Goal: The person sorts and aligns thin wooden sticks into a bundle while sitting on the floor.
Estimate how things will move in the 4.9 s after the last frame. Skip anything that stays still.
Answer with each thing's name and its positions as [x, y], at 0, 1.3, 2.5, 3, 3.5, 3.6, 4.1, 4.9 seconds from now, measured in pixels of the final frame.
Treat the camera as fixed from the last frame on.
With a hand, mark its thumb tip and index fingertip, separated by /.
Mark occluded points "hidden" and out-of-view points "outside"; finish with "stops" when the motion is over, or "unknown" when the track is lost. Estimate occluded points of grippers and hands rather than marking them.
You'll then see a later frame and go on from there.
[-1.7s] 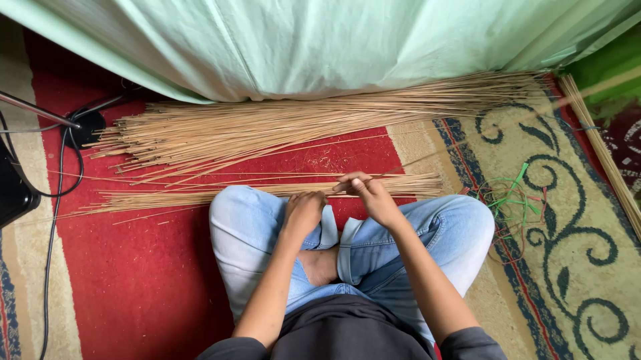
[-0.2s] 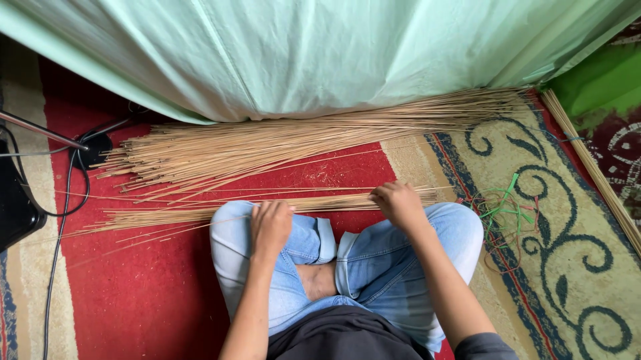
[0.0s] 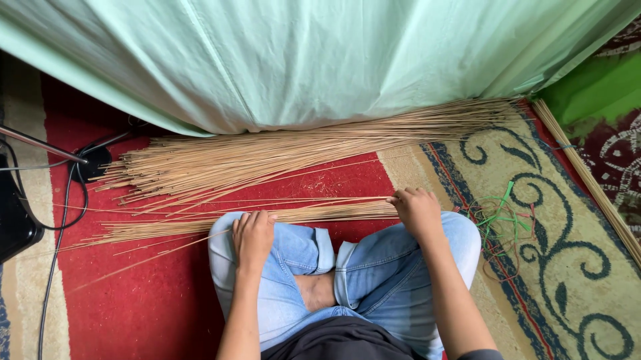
small bundle of thin wooden sticks: [277, 216] [277, 216] [277, 216] [271, 212] [270, 219] [269, 217] [255, 199] [253, 206]
single thin wooden stick: [250, 222] [280, 206] [279, 203] hidden hidden hidden hidden hidden
left hand: [276, 216]/[266, 223] [284, 208]/[279, 213] [286, 209]/[282, 208] [287, 212]/[280, 199] [288, 216]/[280, 206] [288, 216]/[281, 206] [286, 196]/[278, 199] [287, 209]/[281, 210]
right hand: [391, 201]/[396, 200] [382, 197]/[381, 194] [369, 202]/[365, 198] [363, 223]/[370, 197] [372, 221]/[373, 216] [370, 217]/[372, 214] [396, 204]/[395, 194] [411, 179]/[414, 171]

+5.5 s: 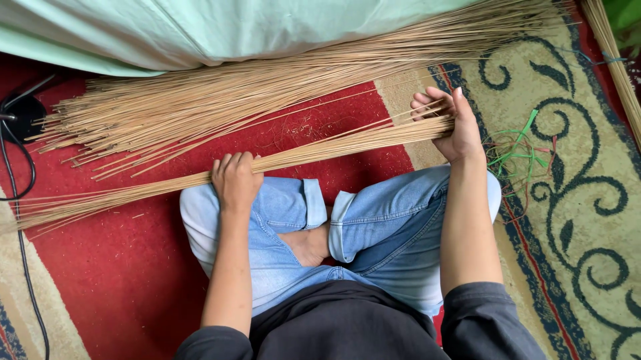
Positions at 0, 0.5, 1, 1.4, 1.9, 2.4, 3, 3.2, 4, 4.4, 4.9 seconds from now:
small bundle of thin wooden sticks: [236, 171] [248, 165] [248, 173] [253, 156] [240, 174] [241, 177] [216, 176] [223, 173] [247, 169] [249, 171] [243, 171]
left hand: [258, 156]/[248, 168] [269, 166]/[262, 146] [276, 182]/[268, 158] [248, 148]/[241, 162] [256, 173]/[249, 169] [258, 165]/[247, 172] [268, 165]/[260, 163] [271, 164]/[264, 161] [298, 163]/[288, 157] [262, 139]/[257, 123] [270, 133]/[274, 117]
right hand: [458, 89]/[428, 90] [491, 94]/[470, 77] [476, 91]/[471, 92] [509, 101]/[488, 80] [453, 99]/[460, 71] [473, 92]/[423, 85] [347, 172]/[348, 139] [362, 160]/[360, 140] [379, 154]/[378, 144] [378, 156]/[377, 144] [361, 156]/[365, 135]

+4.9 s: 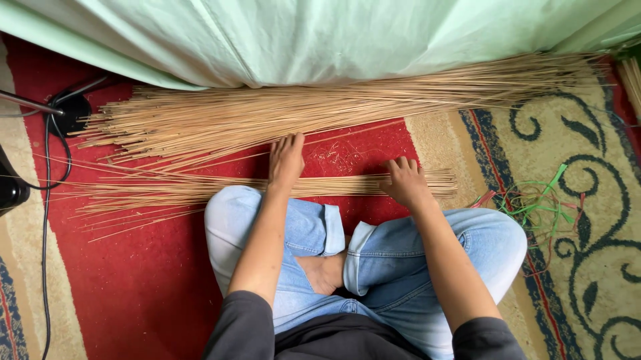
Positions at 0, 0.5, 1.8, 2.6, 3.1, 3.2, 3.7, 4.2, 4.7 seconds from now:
single thin wooden stick: [335, 137] [460, 147] [471, 164] [488, 142] [401, 35] [311, 50] [204, 169] [221, 185] [250, 187]
left hand: [296, 154]/[302, 140] [273, 168]/[269, 169] [288, 183]/[287, 176] [310, 192]/[309, 190] [311, 193]/[310, 187] [312, 193]/[311, 186] [315, 185]/[309, 173] [300, 182]/[292, 184] [280, 181]/[271, 187]
right hand: [382, 186]/[388, 167] [461, 138]/[447, 132] [375, 169]/[367, 162] [364, 184]/[361, 187] [366, 182]/[368, 182] [368, 182]/[373, 181] [381, 174]/[376, 171] [384, 182]/[385, 178] [393, 176]/[395, 171]

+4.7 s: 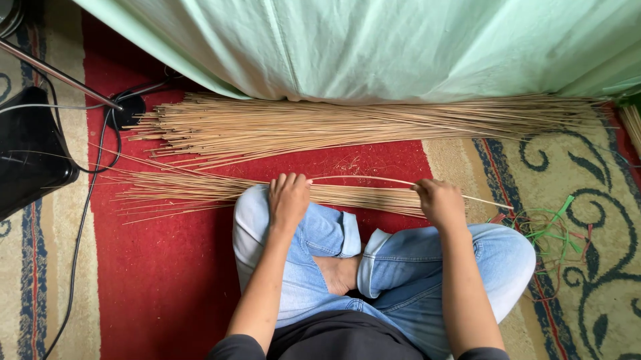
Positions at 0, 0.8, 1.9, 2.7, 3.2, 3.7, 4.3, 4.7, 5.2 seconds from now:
single thin wooden stick: [285, 182] [269, 183] [273, 191] [282, 182] [288, 181] hidden hidden hidden hidden
left hand: [311, 181]/[302, 186] [314, 186]/[307, 190] [318, 189]/[312, 193] [309, 182]/[305, 183] [325, 181]/[316, 184] [318, 186]/[317, 187] [316, 186]/[318, 189] [326, 184]/[326, 179] [326, 190]/[330, 187]
right hand: [413, 188]/[415, 185] [406, 188]/[405, 185] [416, 187]/[415, 185] [419, 178]/[420, 177] [415, 189]/[414, 188] [417, 189]/[418, 187] [408, 207]/[415, 188] [414, 210]/[416, 196] [415, 211]/[416, 204]

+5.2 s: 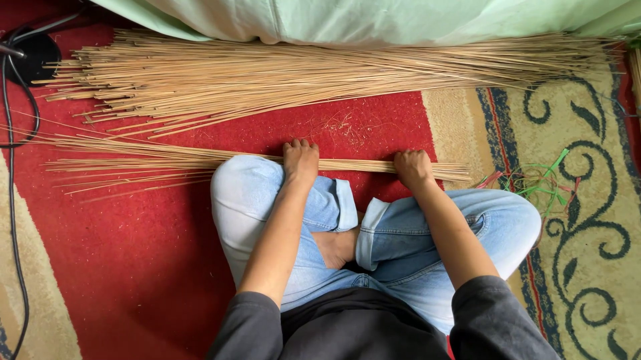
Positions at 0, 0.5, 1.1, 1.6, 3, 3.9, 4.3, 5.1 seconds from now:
small bundle of thin wooden sticks: [265, 161] [268, 155] [250, 179] [268, 180] [278, 187] [278, 196] [273, 195] [267, 192]
left hand: [309, 153]/[312, 149] [314, 164]/[310, 148] [294, 161]/[279, 176] [292, 165]/[278, 179] [303, 194]/[294, 162] [300, 179]/[290, 194] [298, 177]/[292, 191] [302, 171]/[295, 187]
right hand: [403, 169]/[404, 162] [406, 169]/[408, 156] [519, 156]/[513, 136] [552, 153]/[499, 129] [462, 156]/[475, 134] [529, 151]/[481, 136] [489, 150]/[457, 151] [520, 135]/[493, 120]

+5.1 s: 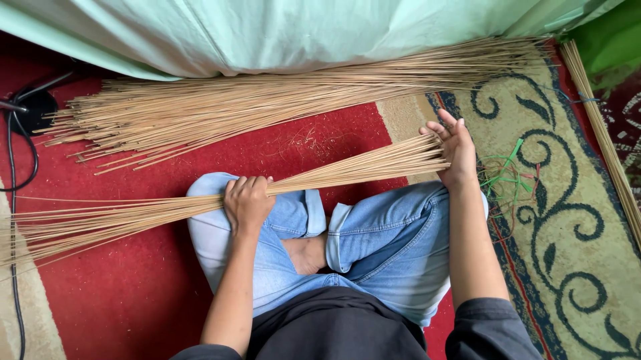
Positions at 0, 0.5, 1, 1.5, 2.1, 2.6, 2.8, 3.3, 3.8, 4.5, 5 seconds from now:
small bundle of thin wooden sticks: [235, 196] [231, 197] [211, 198] [217, 190] [230, 173] [235, 172] [235, 170] [235, 170] [223, 173] [227, 170] [230, 172]
left hand: [268, 175]/[262, 191] [266, 175]/[261, 191] [266, 176]/[261, 189] [273, 180]/[266, 181] [272, 159]/[270, 167] [269, 161]/[265, 169] [272, 160]/[267, 169] [278, 160]/[271, 170] [276, 161]/[272, 169] [280, 169]/[276, 167] [282, 173]/[281, 175]
right hand: [462, 121]/[439, 111] [442, 122]/[425, 114] [362, 179]/[375, 168] [382, 170]/[388, 164] [412, 144]/[409, 139] [466, 110]/[438, 105] [440, 118]/[412, 118] [436, 117]/[402, 123] [367, 157]/[376, 162] [379, 169]/[375, 156] [371, 174]/[374, 159]

